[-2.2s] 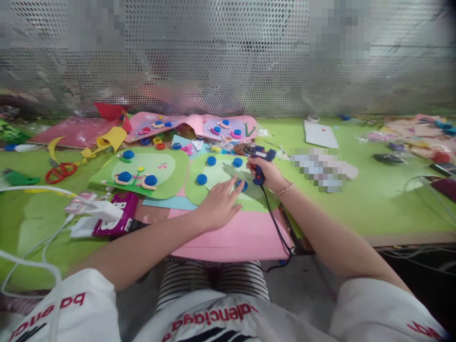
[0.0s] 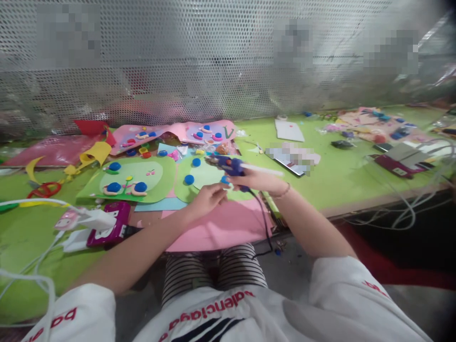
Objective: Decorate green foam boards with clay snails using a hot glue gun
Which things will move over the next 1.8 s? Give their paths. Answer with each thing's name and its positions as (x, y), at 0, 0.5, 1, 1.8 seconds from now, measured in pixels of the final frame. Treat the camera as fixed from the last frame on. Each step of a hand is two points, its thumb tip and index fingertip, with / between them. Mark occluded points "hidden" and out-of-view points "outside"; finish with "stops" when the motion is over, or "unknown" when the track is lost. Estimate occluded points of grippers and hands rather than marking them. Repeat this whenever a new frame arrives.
blue hot glue gun: (231, 167) (275, 178) (308, 187) (305, 192)
left hand: (229, 192)/(230, 193) (237, 215)/(217, 215) (219, 177)/(208, 198) (188, 166)/(197, 189)

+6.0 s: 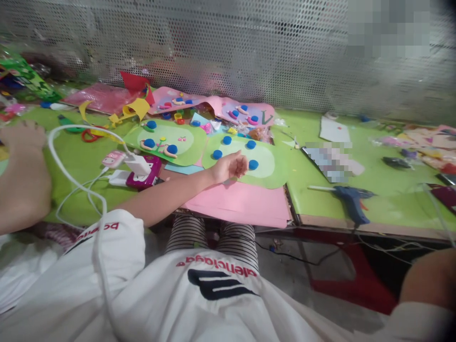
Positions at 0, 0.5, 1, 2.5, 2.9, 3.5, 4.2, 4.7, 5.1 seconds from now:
left hand: (244, 149)/(245, 168) (242, 167)/(245, 158) (253, 189)/(252, 171) (231, 144)/(233, 147) (219, 153)/(220, 151) (220, 156)/(221, 156) (223, 160)/(223, 157) (247, 201)/(251, 186) (246, 200)/(250, 187)

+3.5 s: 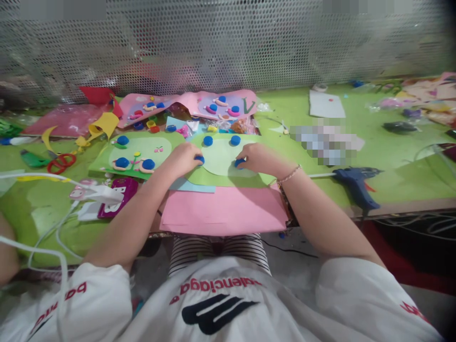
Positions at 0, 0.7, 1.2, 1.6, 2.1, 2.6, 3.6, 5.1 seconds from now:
bag of white clay: hidden hidden hidden hidden (189, 126) (190, 125) (193, 123) (211, 174)
bag of pink clay: (185, 131) (185, 131) (185, 131) (185, 131) (185, 131) (186, 135) (186, 144) (186, 144)
left hand: (201, 162)/(203, 161) (205, 166)/(205, 163) (236, 210)/(240, 190) (235, 209)/(239, 191) (235, 208)/(239, 193) (235, 209)/(240, 190) (235, 209)/(240, 189) (214, 167)/(204, 173)
right hand: (240, 164)/(239, 165) (239, 143)/(236, 137) (232, 143)/(234, 145) (209, 147)/(210, 146) (198, 136)/(197, 132) unknown

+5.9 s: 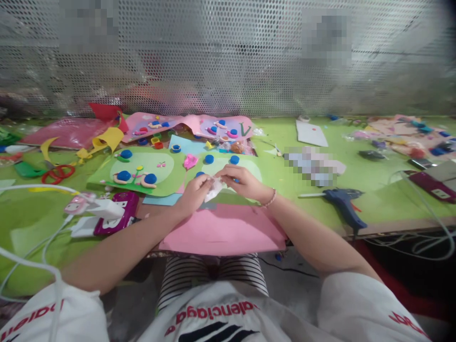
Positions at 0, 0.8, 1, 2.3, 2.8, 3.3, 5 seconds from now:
bag of white clay: (214, 188) (212, 194) (211, 194) (212, 191) (209, 189) (204, 183) (228, 160)
bag of yellow clay: (209, 145) (209, 145) (209, 145) (209, 145) (209, 145) (209, 145) (202, 139)
small lump of white clay: hidden hidden hidden hidden (221, 186) (254, 148) hidden
left hand: (215, 179)/(213, 186) (214, 179)/(213, 189) (215, 179)/(214, 190) (212, 181)/(214, 187) (210, 176)/(209, 186) (204, 173)/(207, 181) (209, 179)/(211, 173)
right hand: (222, 178)/(215, 181) (220, 192)/(215, 188) (220, 193)/(218, 192) (221, 191)/(217, 192) (218, 191)/(214, 188) (244, 151)/(247, 150) (203, 143)/(207, 142)

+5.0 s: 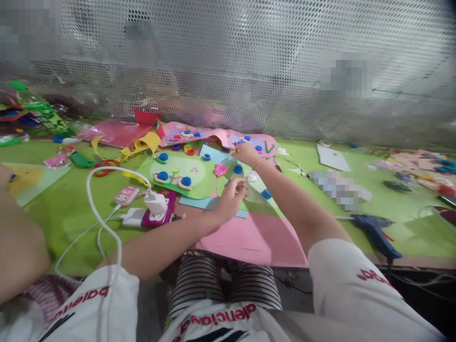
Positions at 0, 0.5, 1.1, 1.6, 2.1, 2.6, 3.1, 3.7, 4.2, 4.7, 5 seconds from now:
bag of yellow clay: (234, 151) (258, 179) (253, 192) (253, 196) (250, 199) (247, 198) (245, 196) (244, 195) (247, 185) (244, 153) (239, 152)
left hand: (245, 188)/(246, 182) (255, 189)/(248, 181) (250, 187)/(246, 185) (251, 190)/(249, 189) (248, 193)/(251, 190) (248, 191)/(250, 190) (247, 189)/(247, 188) (246, 189)/(247, 187) (242, 180)/(241, 184) (246, 186)/(246, 190) (245, 187)/(245, 189)
right hand: (234, 154)/(236, 154) (263, 185)/(260, 187) (265, 188)/(258, 188) (262, 192)/(253, 194) (255, 192)/(251, 191) (258, 191)/(258, 191) (269, 183)/(263, 175) (276, 182)/(264, 176) (255, 187)/(258, 197) (246, 150)/(254, 155) (224, 163)/(224, 161)

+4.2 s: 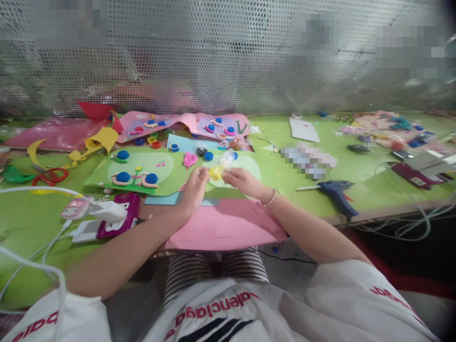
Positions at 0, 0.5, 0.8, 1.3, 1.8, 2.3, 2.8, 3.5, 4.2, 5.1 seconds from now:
bag of yellow clay: (215, 173) (212, 138) (207, 138) (200, 138) stops
bag of pink clay: (190, 160) (190, 160) (190, 160) (198, 165) (214, 177) (213, 179) (214, 180) (193, 168) stops
small lump of white clay: hidden hidden hidden hidden (231, 170) (233, 172) (231, 173) (231, 158) (232, 161) (229, 164)
left hand: (207, 169)/(209, 172) (212, 174)/(213, 178) (212, 176)/(212, 177) (199, 167)/(182, 157) (214, 172)/(215, 173) (216, 180)/(216, 176) (217, 181)/(217, 178) (199, 165)/(196, 170) stops
right hand: (221, 174)/(227, 183) (212, 135)/(221, 139) (192, 152)/(192, 150) (200, 164)/(203, 163) (225, 172)/(218, 175) (223, 175)/(219, 177) (223, 177)/(220, 179) (232, 161)/(234, 159) (230, 162)/(227, 157) (226, 165)/(227, 167)

